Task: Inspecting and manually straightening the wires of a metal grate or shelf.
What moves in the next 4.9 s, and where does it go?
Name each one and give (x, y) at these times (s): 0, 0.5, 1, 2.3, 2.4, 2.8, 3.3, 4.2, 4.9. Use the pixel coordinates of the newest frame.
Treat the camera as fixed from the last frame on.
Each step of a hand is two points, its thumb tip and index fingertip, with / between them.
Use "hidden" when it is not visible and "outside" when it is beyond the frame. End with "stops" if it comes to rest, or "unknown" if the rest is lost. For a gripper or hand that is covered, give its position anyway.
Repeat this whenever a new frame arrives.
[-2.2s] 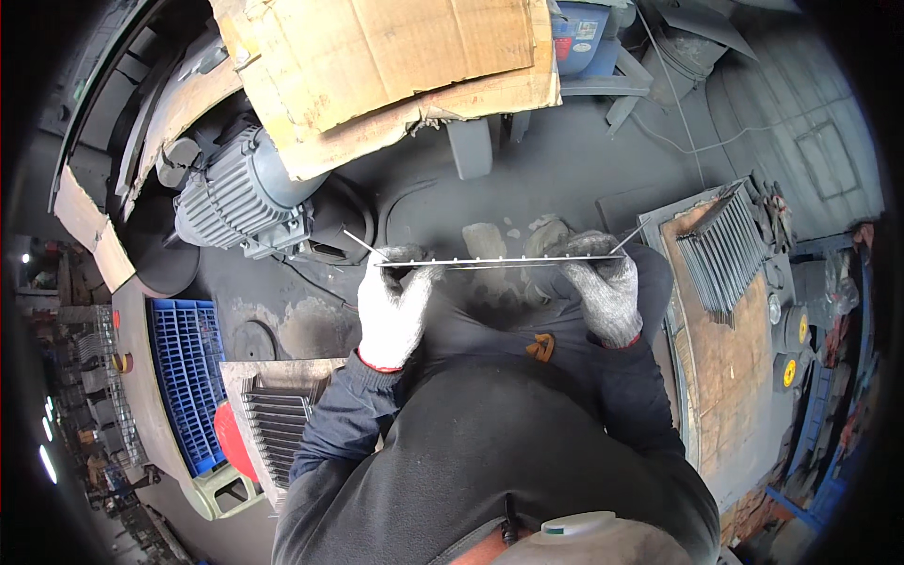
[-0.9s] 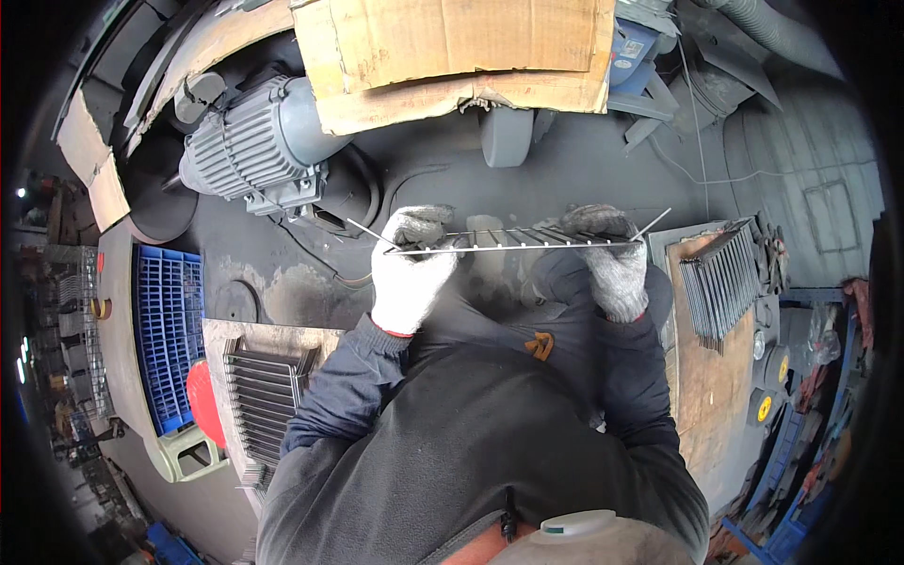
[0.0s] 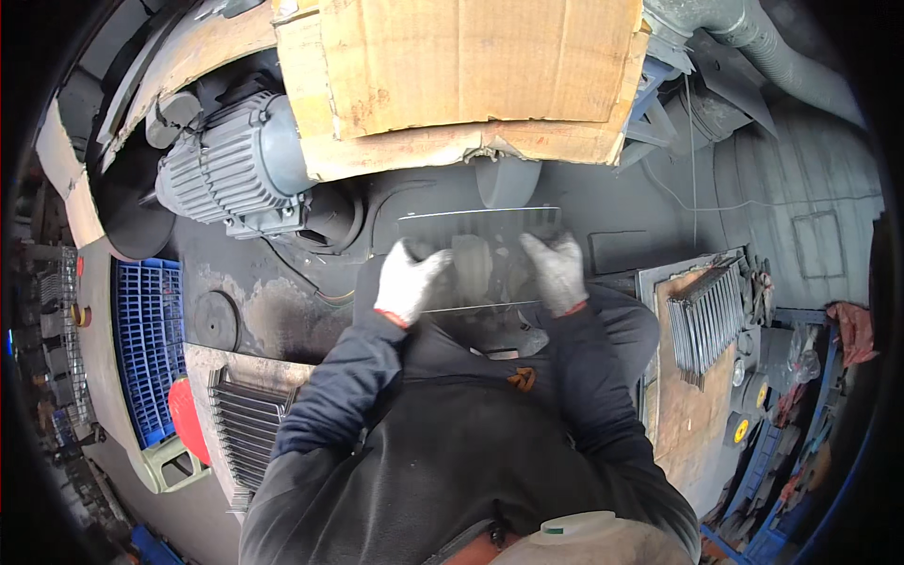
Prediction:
metal wire grate: (477, 260) (491, 261) (476, 278) (716, 317) (714, 314) (718, 318) (710, 319) stops
left hand: (451, 254)/(438, 251) (461, 254)/(448, 255) (437, 278)/(420, 280) (485, 324)/(482, 320) (483, 324)/(480, 321) (490, 326)/(489, 322) (506, 332)/(503, 327) (628, 348)/(648, 317) (525, 373)/(526, 356)
right hand: (526, 238)/(530, 227) (535, 238)/(539, 231) (532, 272)/(531, 259) (716, 342)/(725, 319) (710, 338)/(717, 317) (707, 342)/(714, 322) (690, 325)/(708, 317) (579, 296)/(568, 282) (528, 327)/(531, 308)

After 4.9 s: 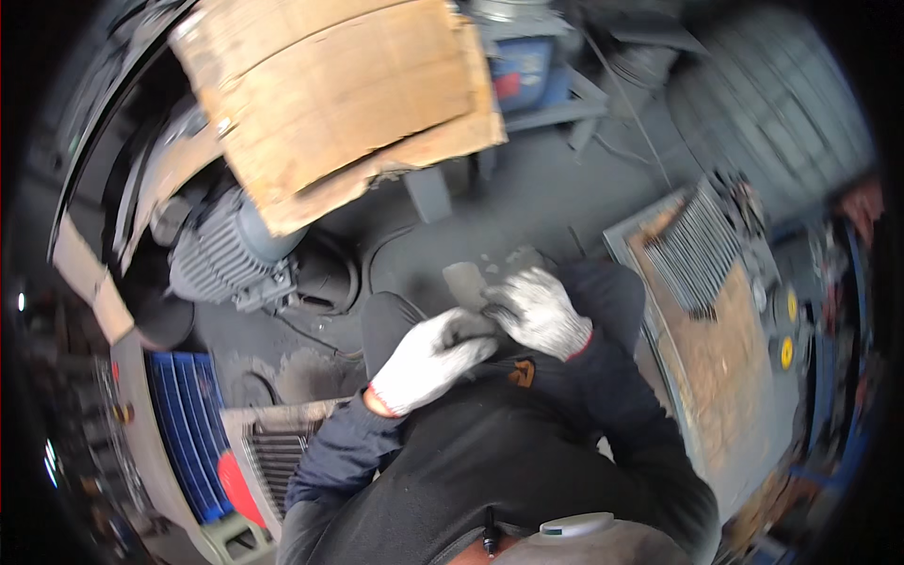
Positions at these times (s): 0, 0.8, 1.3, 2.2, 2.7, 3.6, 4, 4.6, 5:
metal wire grate: (280, 459) (299, 466) (272, 482) (485, 274) (435, 272) (492, 260) (431, 274) (489, 258) (411, 279)
left hand: (486, 348)/(487, 334) (259, 466)/(255, 460) (241, 457)/(234, 439) (446, 267)/(442, 260) (402, 273)/(400, 272) (455, 254)/(452, 251) (400, 276)/(401, 278) (446, 253)/(449, 251) (374, 281)/(377, 281)
right hand: (494, 313)/(490, 295) (455, 350)/(449, 335) (441, 336)/(432, 311) (535, 244)/(531, 243) (488, 239)/(487, 237) (545, 224)/(542, 218) (477, 241)/(477, 232) (549, 228)/(537, 222) (459, 248)/(459, 250)

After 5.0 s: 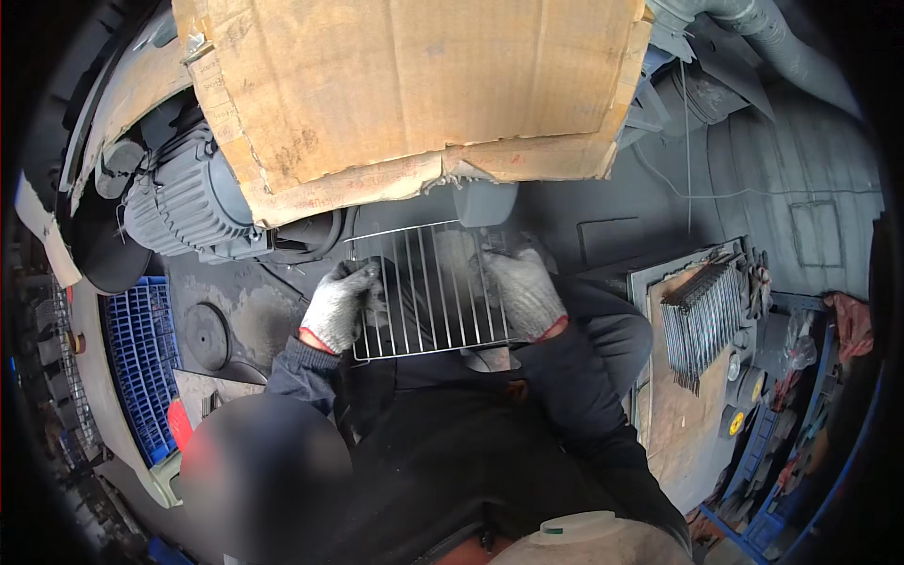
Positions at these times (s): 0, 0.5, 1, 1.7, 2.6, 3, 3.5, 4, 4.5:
metal wire grate: (427, 290) (414, 295) (418, 315) (486, 314) (475, 308) (471, 305) (506, 275) (507, 309) (529, 290)
left hand: (374, 267)/(377, 265) (359, 274)/(363, 270) (366, 327)/(358, 302) (413, 319)/(399, 309) (407, 319)/(397, 305) (430, 315)/(380, 285) (453, 313)/(455, 307) (462, 313)/(455, 295) (480, 272)/(474, 259)
right hand: (484, 254)/(482, 253) (469, 249)/(465, 252) (489, 303)/(491, 288) (567, 348)/(640, 333) (514, 334)/(553, 302) (526, 327)/(538, 304) (519, 329)/(513, 296) (572, 290)/(569, 271) (593, 270)/(592, 261)

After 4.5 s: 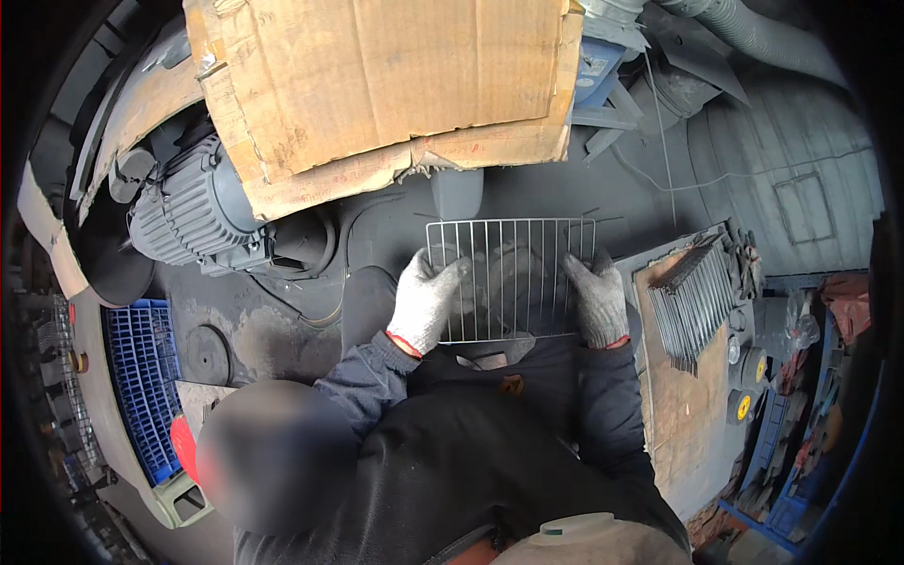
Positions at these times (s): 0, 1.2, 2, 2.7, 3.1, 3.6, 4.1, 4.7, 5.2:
metal wire grate: (510, 280) (504, 281) (401, 287) (363, 322) (470, 291) (692, 299) stops
metal wire grate: hidden hidden (242, 456) (242, 456) (242, 456) (242, 456) (240, 471) (452, 284) (469, 286)
left hand: (462, 265)/(456, 255) (450, 259)/(445, 255) (368, 267)/(374, 263) (312, 336)/(305, 322) (283, 361)/(259, 339) (198, 440)/(201, 437) (170, 446)/(169, 442) (399, 277)/(376, 248) (420, 275)/(420, 268)
right hand: (570, 255)/(570, 248) (549, 254)/(548, 244) (471, 247)/(464, 246) (409, 300)/(406, 289) (546, 296)/(553, 275) (716, 321)/(725, 297) (678, 295)/(692, 291) (513, 269)/(506, 276) (522, 255)/(517, 261)

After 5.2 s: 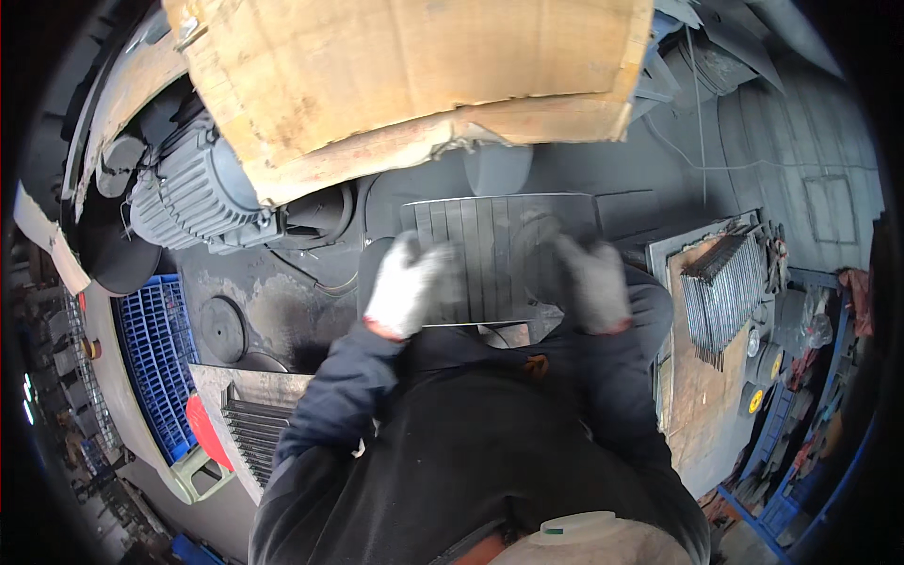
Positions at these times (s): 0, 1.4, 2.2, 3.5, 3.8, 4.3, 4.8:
metal wire grate: (499, 260) (402, 274) (507, 259) (532, 258) (433, 265) (449, 264) (423, 296)
left hand: (450, 253)/(449, 244) (342, 269)/(342, 268) (451, 284)/(438, 272) (484, 234)/(489, 229) (384, 244)/(393, 248) (392, 257)/(395, 253) (365, 311)/(352, 301)
right hand: (561, 235)/(554, 240) (461, 255)/(463, 239) (624, 293)/(632, 263) (601, 240)/(588, 236) (497, 232)/(493, 231) (508, 234)/(501, 231) (499, 287)/(493, 266)

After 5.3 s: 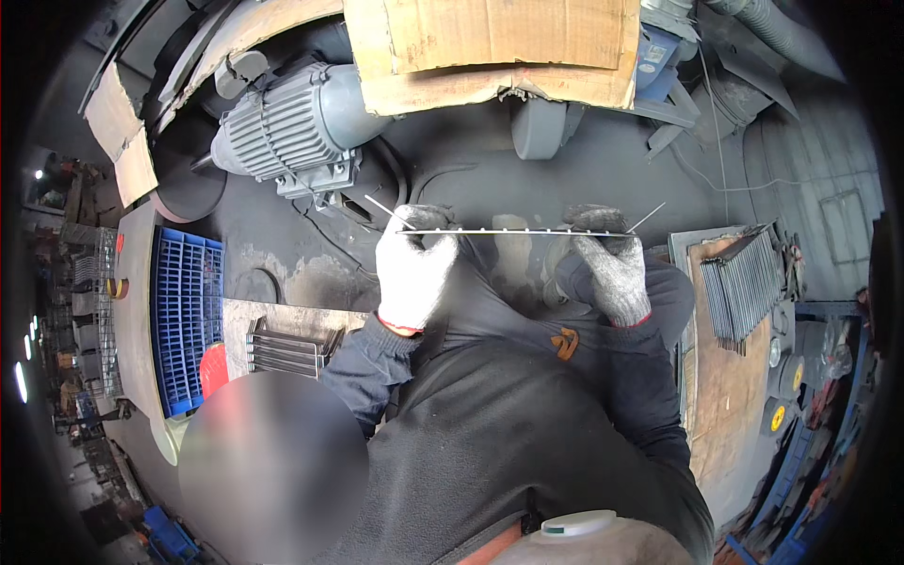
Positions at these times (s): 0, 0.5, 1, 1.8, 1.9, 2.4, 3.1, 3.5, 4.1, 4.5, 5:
metal wire grate: (511, 232) (545, 216) (508, 207) (749, 279) (746, 278) stops
metal wire grate: (288, 360) (288, 360) (288, 360) (288, 360) (288, 360) (283, 394) (403, 267) (510, 245) (502, 235) (550, 241) (570, 242)
left hand: (451, 232)/(442, 222) (505, 212)/(497, 203) (463, 213)/(459, 198) (234, 361)/(239, 356) (233, 361)/(235, 358) (210, 373)/(207, 372) (336, 238)/(335, 220) (460, 192)/(428, 148) (468, 213)/(466, 210) (508, 212)/(506, 210) (520, 211)/(517, 208)
right hand: (574, 238)/(576, 217) (591, 204)/(592, 203) (560, 189)/(562, 190) (765, 295)/(773, 270) (758, 294)/(767, 271) (736, 284)/(750, 274) (688, 257)/(711, 239) (570, 215)/(569, 208) (557, 201)/(556, 198) (603, 204)/(602, 196) (611, 207)/(610, 198)

